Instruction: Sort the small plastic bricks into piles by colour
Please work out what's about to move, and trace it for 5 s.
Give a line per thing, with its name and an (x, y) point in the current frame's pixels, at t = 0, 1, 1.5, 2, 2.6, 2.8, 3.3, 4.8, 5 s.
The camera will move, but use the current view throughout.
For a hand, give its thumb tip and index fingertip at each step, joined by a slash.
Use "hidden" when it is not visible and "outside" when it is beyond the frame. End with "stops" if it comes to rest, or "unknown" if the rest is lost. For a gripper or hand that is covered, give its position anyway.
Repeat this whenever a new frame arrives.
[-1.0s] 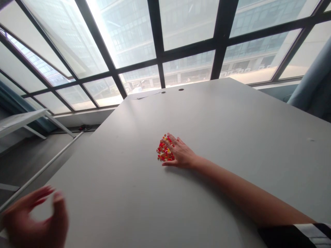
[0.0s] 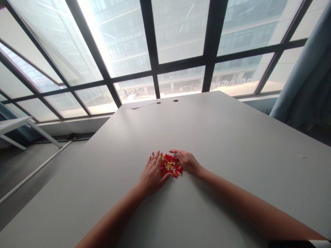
pile of small plastic bricks: (170, 165) (173, 165) (170, 164) (167, 166) (165, 166) (164, 169) (158, 170) stops
left hand: (171, 173)/(163, 153) (171, 175)/(173, 160) (165, 169)/(170, 161) (160, 166)/(160, 163) (155, 177)/(158, 174) (157, 172)/(158, 167) (161, 189)/(146, 161) (172, 187)/(159, 161) (166, 182)/(157, 159)
right hand: (174, 151)/(167, 152) (179, 154)/(172, 154) (178, 166)/(170, 161) (180, 171)/(175, 162) (176, 172)/(174, 169) (172, 162)/(168, 161) (156, 155)/(151, 153) (160, 146)/(158, 144) (156, 152)/(150, 152)

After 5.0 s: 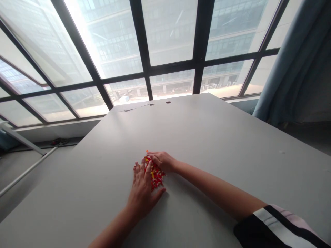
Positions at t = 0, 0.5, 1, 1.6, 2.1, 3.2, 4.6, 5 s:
pile of small plastic bricks: (154, 173) (152, 174) (152, 175) (146, 177) (152, 176) (149, 176) stops
left hand: (161, 185)/(150, 162) (152, 186)/(141, 161) (157, 194)/(145, 163) (155, 190)/(143, 163) (157, 189)/(153, 168) (184, 169)/(178, 156) (184, 169)/(179, 155) (186, 168)/(182, 156)
right hand: (149, 155)/(144, 155) (161, 161)/(152, 161) (158, 155)/(154, 153) (145, 165)/(145, 159) (168, 188)/(161, 177) (200, 166)/(196, 155) stops

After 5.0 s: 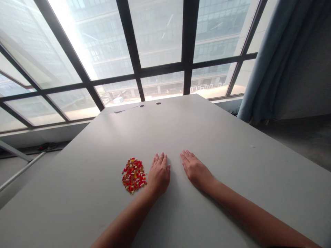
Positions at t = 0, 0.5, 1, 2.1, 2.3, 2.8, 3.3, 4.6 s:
pile of small plastic bricks: (134, 175) (135, 174) (154, 175) (169, 173) (168, 172) (172, 172) (167, 174) (167, 174)
left hand: (169, 166)/(167, 155) (139, 187)/(133, 160) (161, 188)/(157, 161) (169, 193)/(162, 164) (166, 181)/(160, 157) (170, 179)/(168, 158) (161, 176)/(161, 160) (151, 165)/(154, 162)
right hand: (183, 163)/(180, 154) (175, 169)/(166, 164) (180, 165)/(172, 164) (179, 160)/(171, 158) (175, 155)/(171, 155) (170, 156)/(167, 157) (174, 157)/(170, 158) (157, 151)/(158, 152)

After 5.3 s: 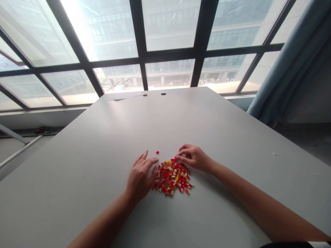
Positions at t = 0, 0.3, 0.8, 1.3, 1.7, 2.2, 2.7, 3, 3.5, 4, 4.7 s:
small red brick: hidden hidden (175, 158) (166, 153) (161, 152) (158, 153) (154, 153) stops
small red brick: hidden hidden hidden hidden hidden (165, 156) (155, 151) stops
short yellow brick: (169, 162) (169, 162) (169, 162) (169, 162) (169, 162) (169, 162) (169, 162) (167, 161) (170, 154) (170, 150) (170, 150)
left hand: (155, 167)/(159, 162) (155, 167)/(159, 163) (156, 168)/(161, 164) (158, 168)/(162, 161) (163, 164)/(165, 154) (154, 159)/(157, 152) (151, 160)/(155, 151) (153, 164)/(159, 161) (152, 168)/(159, 167) stops
right hand: (177, 158)/(176, 160) (180, 156)/(179, 159) (176, 159)/(175, 160) (178, 151)/(174, 156) (178, 157)/(176, 162) (172, 158)/(166, 156) (177, 163)/(167, 166) (174, 160)/(165, 161) (176, 154)/(169, 154) (179, 174)/(179, 176) (180, 174)/(179, 175)

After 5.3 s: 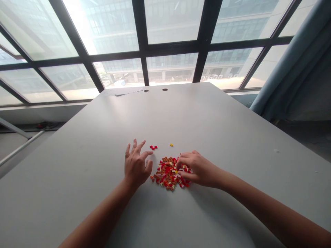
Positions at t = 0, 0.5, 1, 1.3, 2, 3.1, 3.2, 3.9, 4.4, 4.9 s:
long yellow brick: (178, 172) (174, 170) (168, 177) (170, 165) (175, 144) stops
left hand: (148, 160)/(153, 154) (147, 158)/(151, 147) (147, 159)/(152, 149) (147, 159)/(151, 149) (148, 160)/(153, 150) (158, 164)/(157, 163) (158, 165)/(158, 164) (161, 163)/(163, 163) (157, 161)/(162, 162) (162, 168)/(165, 164)
right hand: (179, 173)/(179, 173) (179, 171)/(177, 172) (179, 172)/(174, 171) (168, 180)/(166, 175) (178, 145)/(172, 141) (182, 150)/(178, 150) (180, 151)/(175, 151) (182, 154)/(178, 154) (188, 155)/(184, 155) (185, 159)/(180, 158)

